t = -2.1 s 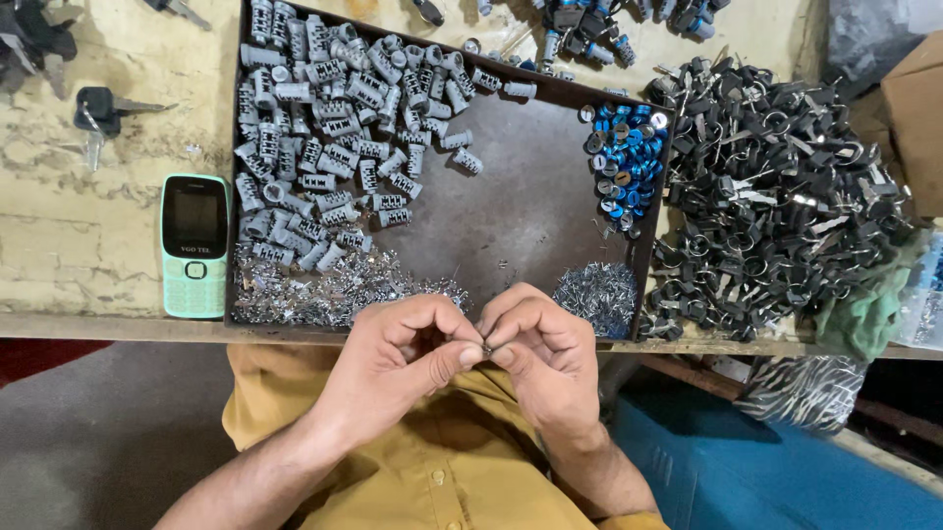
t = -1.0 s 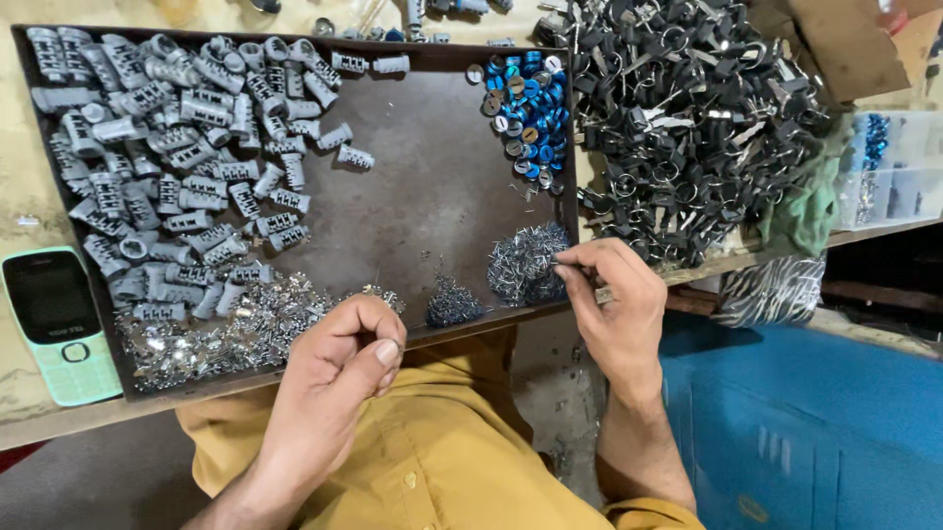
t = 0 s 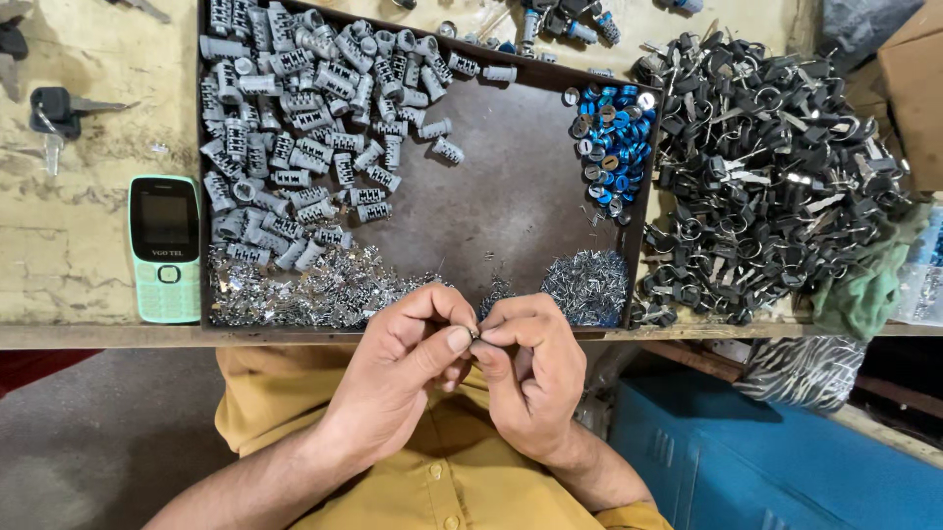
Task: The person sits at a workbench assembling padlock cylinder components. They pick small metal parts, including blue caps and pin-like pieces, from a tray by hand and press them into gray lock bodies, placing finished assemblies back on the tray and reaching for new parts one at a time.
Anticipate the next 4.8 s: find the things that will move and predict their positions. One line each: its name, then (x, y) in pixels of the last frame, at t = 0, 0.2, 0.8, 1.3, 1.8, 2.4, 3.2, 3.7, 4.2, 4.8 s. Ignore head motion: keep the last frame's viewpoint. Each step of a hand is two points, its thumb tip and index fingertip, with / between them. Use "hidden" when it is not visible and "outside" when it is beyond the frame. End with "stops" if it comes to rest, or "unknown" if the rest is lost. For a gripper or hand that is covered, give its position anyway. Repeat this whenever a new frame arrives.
small metal lock cap: (474, 334) (470, 334) (457, 332) (450, 333) (447, 337) (445, 337) (455, 344) (447, 331) (459, 328) (454, 343)
left hand: (461, 332)/(465, 335) (460, 330)/(461, 335) (450, 331)/(446, 333) (446, 334)/(437, 338) (441, 340)/(428, 345) (441, 338)/(431, 346) (450, 345)/(445, 347) (440, 330)/(435, 333) (450, 334)/(450, 330) (440, 346)/(430, 346)
right hand: (477, 340)/(497, 335) (475, 340)/(493, 334) (459, 341)/(474, 336) (448, 336)/(463, 332) (446, 338)/(461, 330) (443, 343)/(457, 336) (454, 347)/(472, 343) (458, 346)/(467, 338) (615, 281)/(620, 267) (464, 348)/(465, 334)

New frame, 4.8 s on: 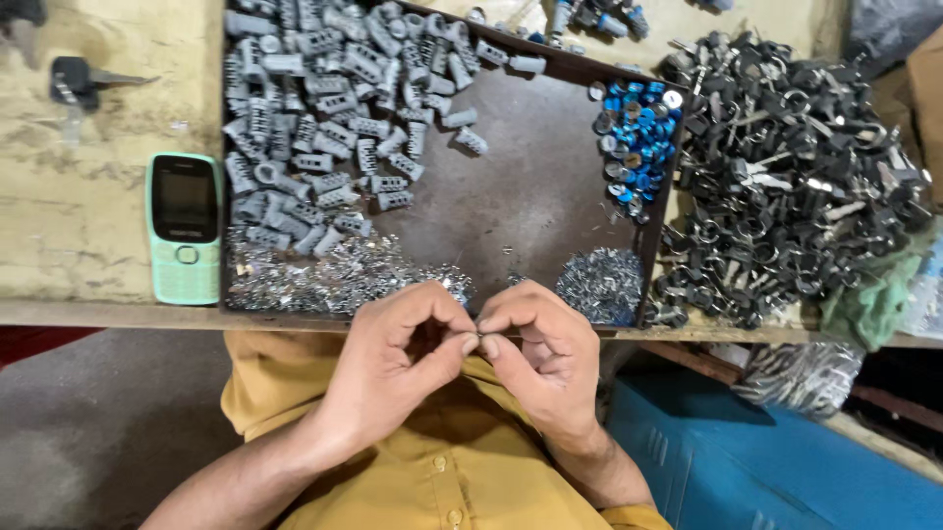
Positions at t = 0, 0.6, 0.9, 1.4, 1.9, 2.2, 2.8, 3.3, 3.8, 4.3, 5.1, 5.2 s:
small metal lock cap: hidden hidden hidden hidden hidden hidden (346, 272) (423, 297) hidden hidden hidden hidden
left hand: (464, 339)/(454, 339) (380, 264)/(372, 260) (493, 13)/(488, 2) (495, 9)/(512, 4) (390, 213)/(393, 200) (381, 261)/(379, 250) (338, 265)/(334, 258) (414, 301)/(401, 279) (431, 354)/(429, 347) (480, 354)/(479, 342) (472, 303)/(470, 299) (473, 301)/(474, 298)
right hand: (488, 342)/(490, 328) (543, 289)/(548, 286) (560, 291)/(568, 289) (582, 283)/(597, 278) (640, 265)/(634, 246) (505, 290)/(510, 274) (431, 286)/(418, 269) (448, 301)/(451, 284) (465, 359)/(475, 346) (508, 348)/(524, 344) (671, 286)/(692, 277) (670, 288)/(688, 278)

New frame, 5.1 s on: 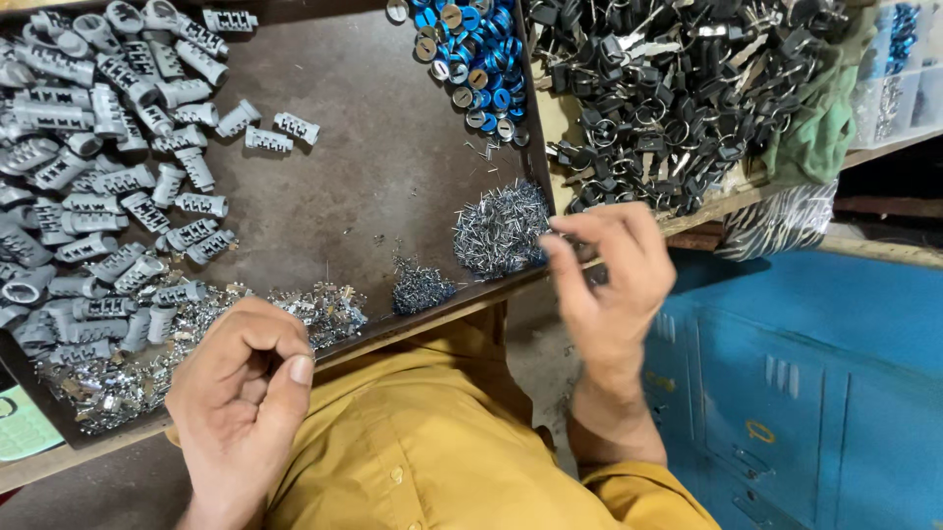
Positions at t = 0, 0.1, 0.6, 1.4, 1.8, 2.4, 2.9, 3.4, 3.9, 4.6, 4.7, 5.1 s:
left hand: (305, 359)/(299, 358) (308, 356)/(304, 354) (314, 344)/(309, 340) (310, 346)/(304, 345) (309, 350)/(305, 349) (311, 348)/(302, 350) (286, 364)/(274, 371) (285, 384)/(272, 391) (226, 367)/(207, 374) (228, 371)/(213, 375) (228, 372)/(212, 380) (234, 371)/(219, 376)
right hand: (541, 241)/(555, 227) (547, 240)/(558, 225) (560, 256)/(558, 240) (557, 259)/(552, 243) (545, 259)/(541, 257) (548, 260)/(549, 245) (450, 285)/(448, 280) (337, 338)/(332, 333) (334, 239)/(310, 227) (398, 221)/(375, 203) (393, 218)/(378, 195) (374, 243)/(356, 223)

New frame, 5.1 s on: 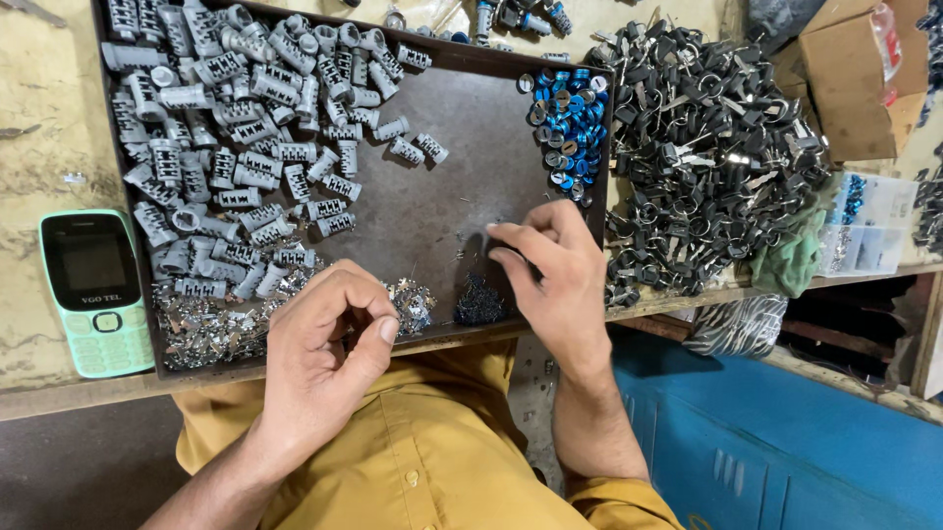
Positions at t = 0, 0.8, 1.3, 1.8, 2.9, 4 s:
left hand: (391, 323)/(379, 324) (393, 324)/(385, 325) (392, 323)/(381, 325) (458, 338)/(445, 341) (462, 342)/(457, 346) (461, 335)/(453, 337)
right hand: (498, 250)/(497, 230) (528, 241)/(531, 225) (517, 217)/(520, 207) (481, 333)/(480, 328) (486, 345)/(483, 334) (614, 274)/(624, 266)

